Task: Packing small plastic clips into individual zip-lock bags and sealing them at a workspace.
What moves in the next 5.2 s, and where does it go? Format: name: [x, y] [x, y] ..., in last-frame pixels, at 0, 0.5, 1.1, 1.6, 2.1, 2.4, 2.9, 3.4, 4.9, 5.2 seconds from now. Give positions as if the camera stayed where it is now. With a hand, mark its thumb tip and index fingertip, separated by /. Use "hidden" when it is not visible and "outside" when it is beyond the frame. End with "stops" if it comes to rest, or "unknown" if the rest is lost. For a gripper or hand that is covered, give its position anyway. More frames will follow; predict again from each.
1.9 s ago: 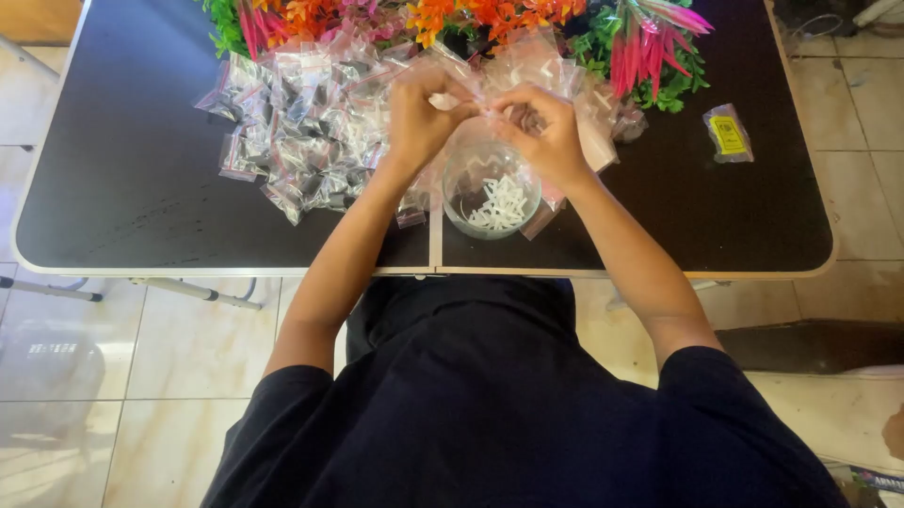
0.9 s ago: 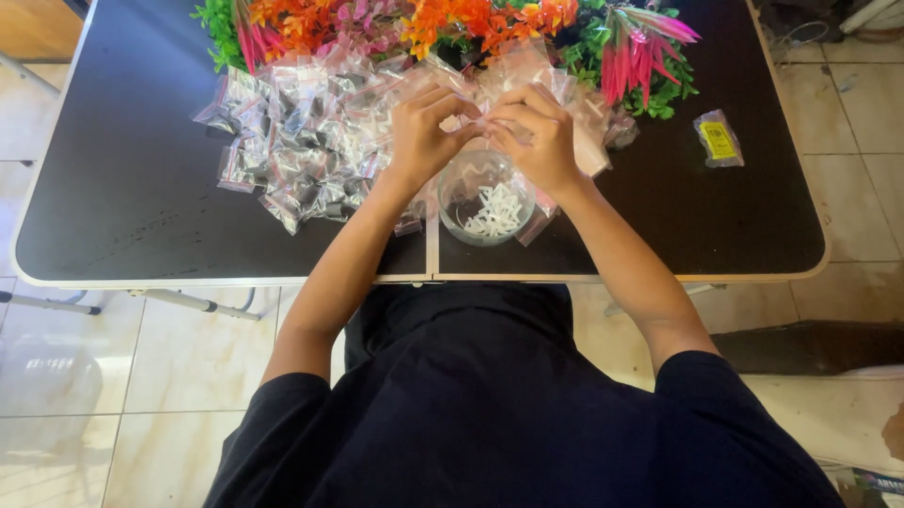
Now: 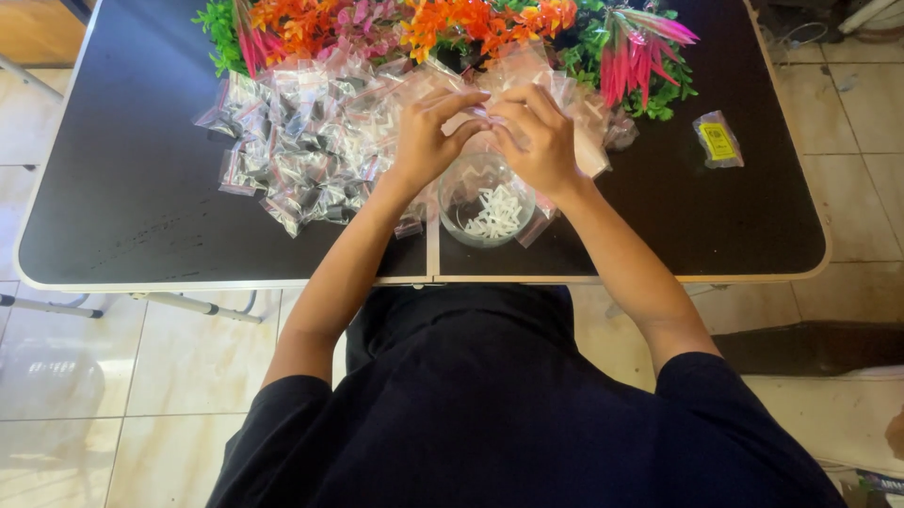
left hand: [493, 124]/[488, 95] [491, 119]/[483, 99] [476, 100]/[474, 101] [474, 105]/[475, 110] [480, 117]/[481, 117] [482, 130]/[481, 129] stops
right hand: [490, 119]/[492, 112] [498, 113]/[497, 117] [505, 109]/[505, 103] [498, 114]/[504, 92] [497, 120]/[499, 102] [492, 128]/[493, 108] [493, 131]/[500, 115] stops

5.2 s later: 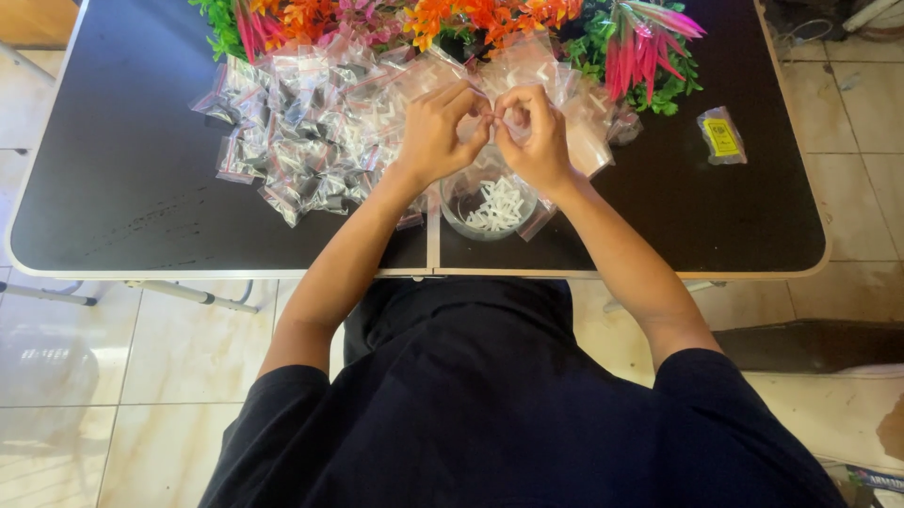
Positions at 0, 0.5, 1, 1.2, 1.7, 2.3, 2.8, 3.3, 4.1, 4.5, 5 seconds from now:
small clear zip-lock bag: [492, 124] [487, 119] [479, 106] [478, 103] [446, 73] [443, 84] hidden hidden hidden hidden hidden
left hand: [489, 115]/[485, 119] [484, 102]/[476, 110] [469, 86]/[462, 93] [461, 81]/[456, 88] [424, 56]/[424, 59] [425, 88]/[440, 80] [482, 135]/[482, 120] [480, 124]/[477, 113] [486, 144]/[480, 140] [475, 109]/[470, 107] [453, 114]/[452, 73]
right hand: [497, 120]/[507, 109] [498, 115]/[509, 111] [499, 112]/[512, 111] [499, 113]/[513, 109] [522, 125]/[522, 97] [534, 113]/[533, 91] [534, 163]/[529, 142] [537, 126]/[533, 115] [556, 126]/[554, 126] [550, 92]/[547, 95] [555, 100]/[555, 97]

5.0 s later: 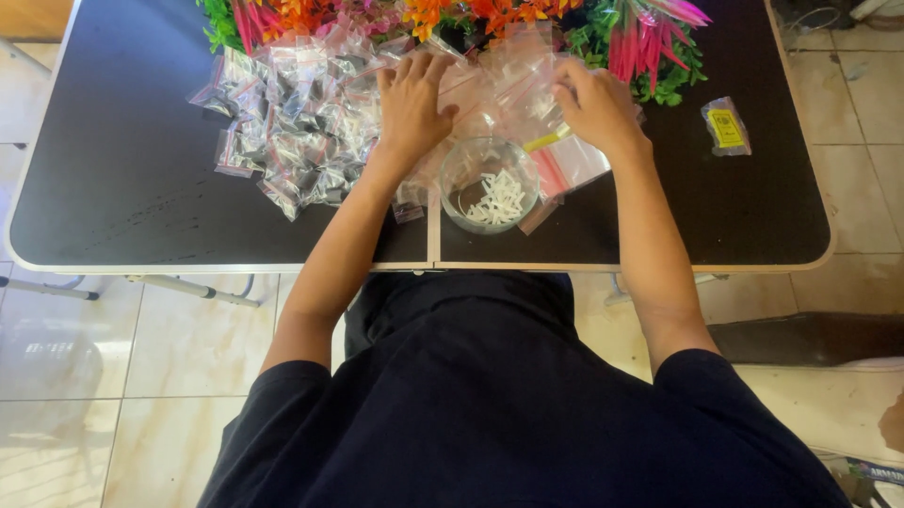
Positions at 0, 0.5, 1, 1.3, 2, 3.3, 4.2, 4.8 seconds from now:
small clear zip-lock bag: [534, 99] [517, 87] [488, 98] [491, 102] [493, 113] [470, 95] stops
left hand: [451, 105]/[451, 64] [489, 105]/[488, 69] [481, 81]/[479, 84] [481, 86]/[482, 86] [495, 99]/[492, 97] [440, 88]/[467, 88] [482, 90]/[462, 81] [482, 90]/[465, 82]
right hand: [555, 91]/[555, 87] [534, 76]/[533, 82] [497, 106]/[493, 104] [486, 115]/[484, 107] [494, 105]/[493, 103] [489, 122]/[496, 130] [464, 206]/[456, 189] [475, 211]/[467, 214]

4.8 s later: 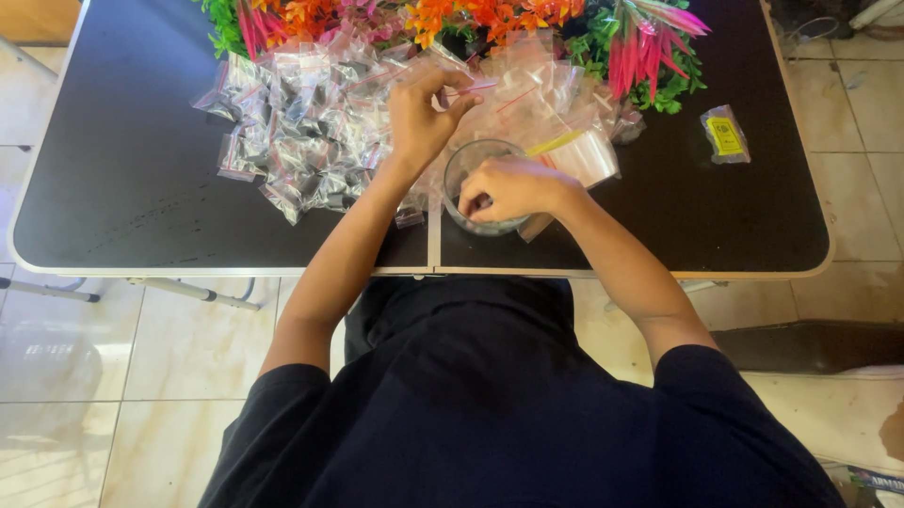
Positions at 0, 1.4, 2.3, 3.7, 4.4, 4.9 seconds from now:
small clear zip-lock bag: [473, 99] [480, 108] [482, 111] [483, 110] [488, 108] [494, 108]
small white plastic clip: [470, 217] [497, 102] [490, 103] hidden hidden hidden
left hand: [485, 97]/[467, 89] [496, 112]/[461, 108] [498, 109]/[467, 110] [493, 112]/[493, 80] [488, 102]/[492, 78] [481, 89]/[477, 90]
right hand: [477, 216]/[469, 219] [512, 103]/[509, 108] [523, 96]/[512, 108] [484, 131]/[480, 101] [495, 108]/[500, 106] [510, 103]/[516, 80]

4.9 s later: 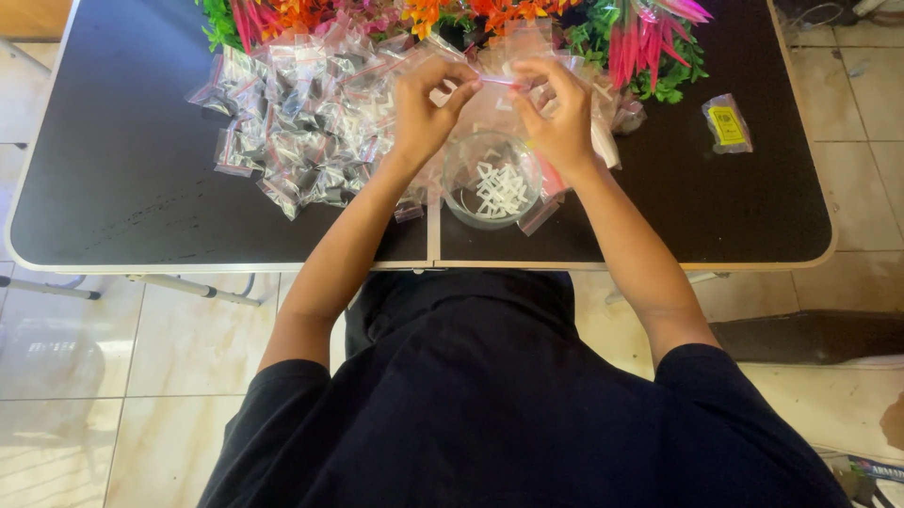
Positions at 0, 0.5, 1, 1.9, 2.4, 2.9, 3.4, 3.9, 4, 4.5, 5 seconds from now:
small clear zip-lock bag: [493, 99] [500, 110] [500, 119] [481, 109] [466, 98] [441, 71] hidden hidden hidden hidden hidden
small clear zip-lock bag: hidden hidden hidden hidden hidden [527, 107] [527, 100] [502, 94] [496, 95] [493, 110] [494, 110]
left hand: [479, 79]/[475, 80] [497, 99]/[493, 98] [485, 106]/[485, 111] [461, 92]/[460, 98] [439, 73]/[443, 76] [419, 70]/[427, 75] [461, 89]/[468, 77] [489, 92]/[477, 76] [489, 89]/[482, 84] [493, 105]/[497, 102] [495, 100]/[499, 98]
right hand: [509, 93]/[515, 69] [501, 97]/[503, 81] [500, 106]/[498, 99] [506, 110]/[515, 111] [510, 103]/[515, 109] [521, 126]/[528, 75] [530, 126]/[538, 66] [511, 94]/[517, 88] [507, 95]/[514, 92] [488, 114]/[490, 105] [493, 108]/[490, 102]

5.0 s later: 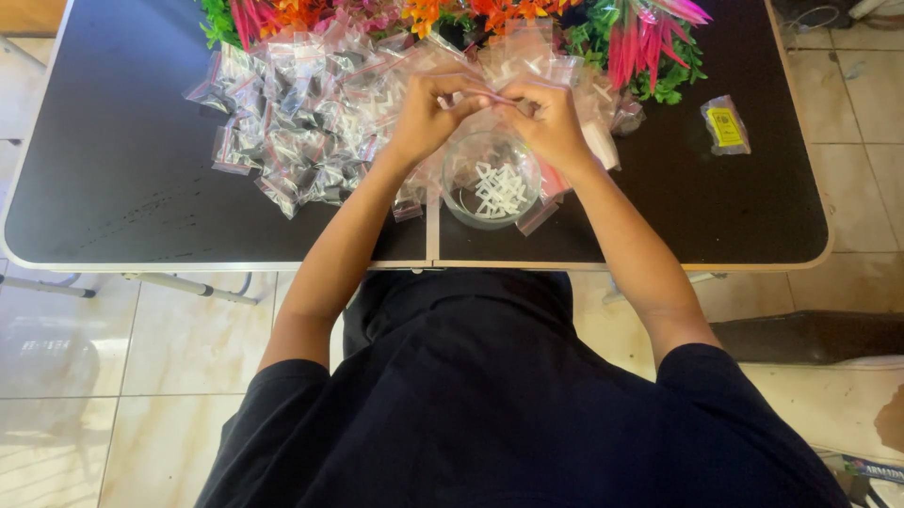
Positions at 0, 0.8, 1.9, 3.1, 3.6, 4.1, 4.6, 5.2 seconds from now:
small clear zip-lock bag: [493, 110] [493, 110] [483, 113] [465, 90] [469, 94] [469, 96] [482, 104] [483, 107]
small white plastic clip: hidden hidden hidden hidden [472, 194] [475, 161] [497, 103] [493, 107]
left hand: [494, 100]/[498, 98] [490, 97]/[491, 95] [493, 104]/[474, 108] [478, 85]/[450, 83] [482, 88]/[449, 85] [483, 90]/[450, 88] [499, 108]/[464, 104] [500, 110]/[461, 106]
right hand: [492, 107]/[489, 102] [499, 98]/[497, 96] [485, 120]/[486, 96] [469, 198]/[463, 189] [482, 190]/[470, 198] [472, 157]/[478, 154] [499, 97]/[510, 102] [495, 103]/[509, 112]

